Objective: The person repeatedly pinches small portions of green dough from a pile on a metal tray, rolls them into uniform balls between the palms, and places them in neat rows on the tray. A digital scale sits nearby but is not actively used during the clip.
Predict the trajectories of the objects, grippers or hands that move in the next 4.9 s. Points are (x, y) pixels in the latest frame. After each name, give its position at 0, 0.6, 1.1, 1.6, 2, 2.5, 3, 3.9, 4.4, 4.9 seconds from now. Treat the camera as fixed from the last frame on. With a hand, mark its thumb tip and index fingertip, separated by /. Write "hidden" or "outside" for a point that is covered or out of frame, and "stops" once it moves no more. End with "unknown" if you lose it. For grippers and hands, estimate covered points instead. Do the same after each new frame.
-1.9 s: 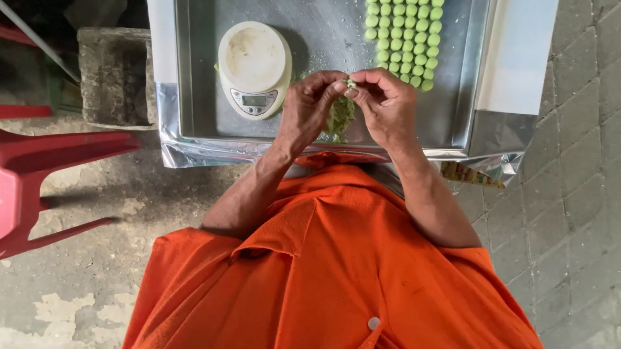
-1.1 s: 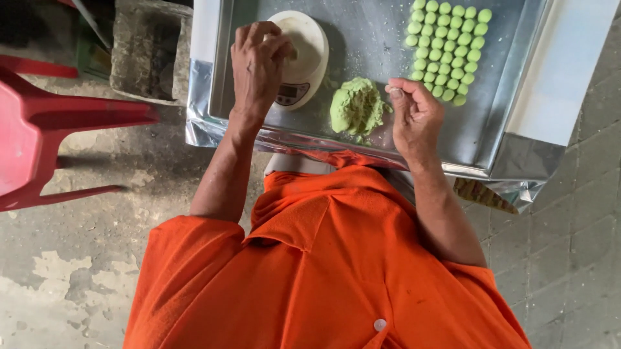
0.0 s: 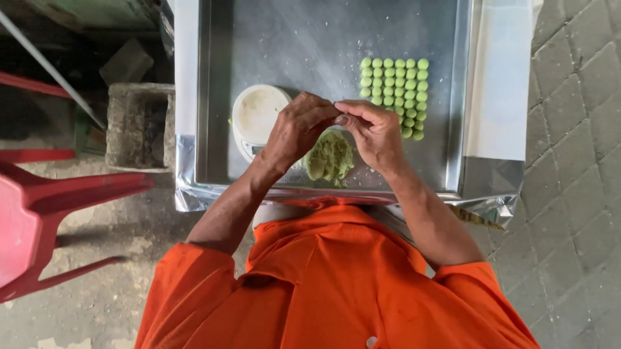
small piece of green dough: (302, 112) (356, 115) (360, 113) (362, 130) (364, 121) (363, 119) (364, 127) (361, 115) (361, 117) (364, 111)
left hand: (340, 118)/(342, 114) (355, 121)/(358, 108) (359, 119)/(361, 91) (360, 123)/(362, 132) (355, 128)/(355, 137) (361, 125)/(365, 112) (361, 127)/(360, 127) (359, 118)/(362, 114) (363, 125)/(366, 113) (358, 111)/(360, 98)
right hand: (336, 117)/(335, 106) (358, 114)/(353, 111) (360, 126)/(360, 114) (356, 137)/(359, 119) (365, 118)/(364, 116) (360, 122)/(360, 122) (360, 131)/(363, 127) (355, 125)/(359, 115) (371, 114)/(365, 115) (368, 115)/(373, 105)

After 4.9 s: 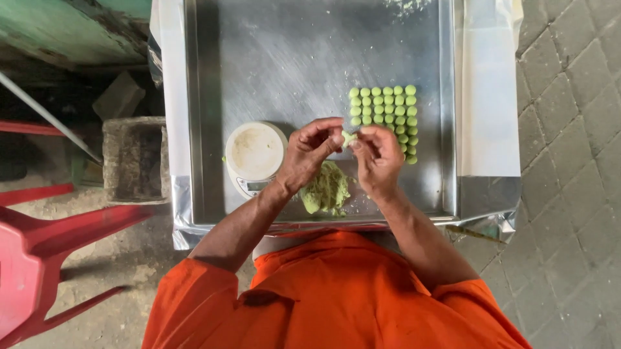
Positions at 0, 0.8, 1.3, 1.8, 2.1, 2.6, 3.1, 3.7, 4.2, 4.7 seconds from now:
small piece of green dough: (348, 139) (345, 138) (343, 155) (345, 149) (347, 153) (343, 147) (340, 144) (346, 151) (345, 161) (347, 155)
left hand: (342, 138)/(343, 125) (339, 138)/(345, 132) (341, 151)/(348, 151) (345, 155)/(347, 149) (349, 162)/(343, 145) (340, 147)/(345, 145) (340, 146)/(342, 138) (343, 153)/(347, 145) (342, 157)/(347, 153) (349, 162)/(353, 151)
right hand: (354, 139)/(358, 129) (345, 143)/(348, 131) (345, 156)/(346, 147) (354, 150)/(357, 143) (351, 147)/(348, 146) (343, 151)/(346, 141) (349, 151)/(347, 138) (358, 151)/(353, 146) (344, 166)/(359, 146) (352, 156)/(357, 150)

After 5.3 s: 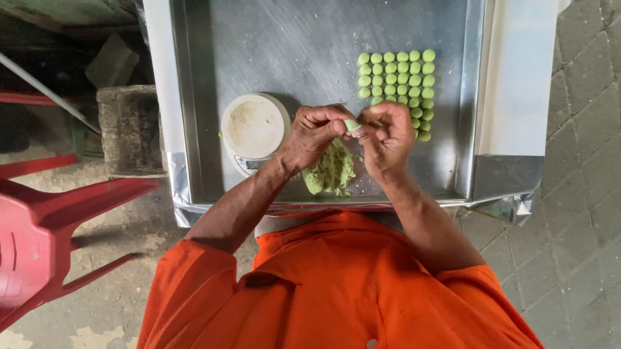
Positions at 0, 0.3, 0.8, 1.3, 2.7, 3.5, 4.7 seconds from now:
left hand: (348, 125)/(354, 120) (349, 119)/(355, 96) (350, 121)/(351, 131) (357, 124)/(364, 103) (348, 121)/(350, 117) (351, 122)/(355, 113) (353, 136)/(357, 116)
right hand: (355, 125)/(367, 108) (351, 122)/(353, 108) (341, 139)/(353, 120) (364, 117)/(351, 122) (360, 115)/(363, 105) (363, 115)/(372, 106) (365, 119)/(363, 117)

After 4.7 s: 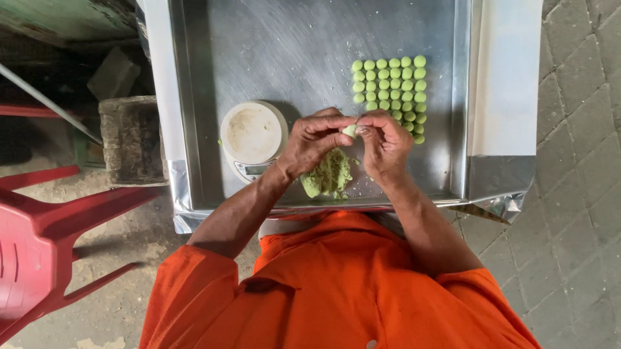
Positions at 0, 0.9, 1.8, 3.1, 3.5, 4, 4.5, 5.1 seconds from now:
left hand: (350, 141)/(354, 122) (343, 143)/(347, 128) (346, 133)/(348, 119) (347, 135)/(342, 141) (357, 128)/(360, 122) (353, 129)/(358, 105) (347, 129)/(353, 116) (347, 131)/(349, 120)
right hand: (362, 125)/(360, 123) (349, 134)/(347, 132) (354, 128)/(353, 118) (354, 138)/(342, 119) (356, 129)/(358, 130) (364, 120)/(359, 115) (359, 124)/(362, 119) (356, 123)/(352, 120)

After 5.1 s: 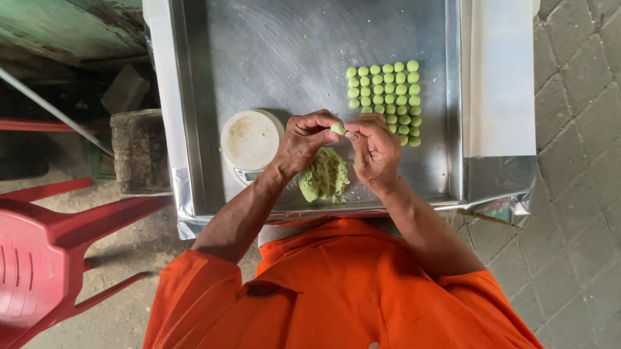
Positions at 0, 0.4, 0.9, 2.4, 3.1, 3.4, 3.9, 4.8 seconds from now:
small piece of green dough: (338, 129) (345, 130) (346, 127) (346, 124) (350, 127) (345, 123) (348, 132) (348, 137)
left hand: (342, 135)/(344, 124) (351, 140)/(351, 123) (343, 133)/(347, 115) (345, 128)/(343, 118) (347, 129)/(349, 122) (340, 126)/(347, 109) (340, 126)/(352, 141) (343, 134)/(343, 134)
right hand: (350, 127)/(347, 125) (361, 128)/(355, 126) (353, 123)/(352, 121) (358, 120)/(355, 116) (359, 122)/(352, 114) (348, 127)/(341, 124) (349, 133)/(353, 121) (343, 138)/(344, 130)

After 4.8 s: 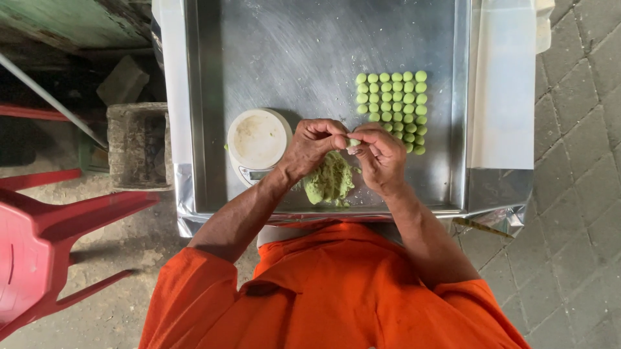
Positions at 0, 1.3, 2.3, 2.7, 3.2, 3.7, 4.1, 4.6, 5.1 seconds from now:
small piece of green dough: (354, 142) (349, 138) (350, 134) (347, 145) (351, 144) (356, 135) (354, 133) (354, 132) (339, 125)
left hand: (349, 140)/(349, 139) (346, 128)/(347, 135) (349, 133)/(350, 135) (347, 141)/(344, 141) (352, 134)/(352, 144) (352, 134)/(355, 134) (342, 132)/(353, 126) (348, 137)/(346, 129) (343, 131)/(351, 112)
right hand: (349, 144)/(350, 135) (341, 140)/(352, 139) (353, 135)/(357, 126) (350, 144)/(350, 143) (351, 142)/(355, 132) (354, 137)/(359, 127) (349, 139)/(359, 133) (357, 134)/(356, 130) (350, 131)/(348, 122)

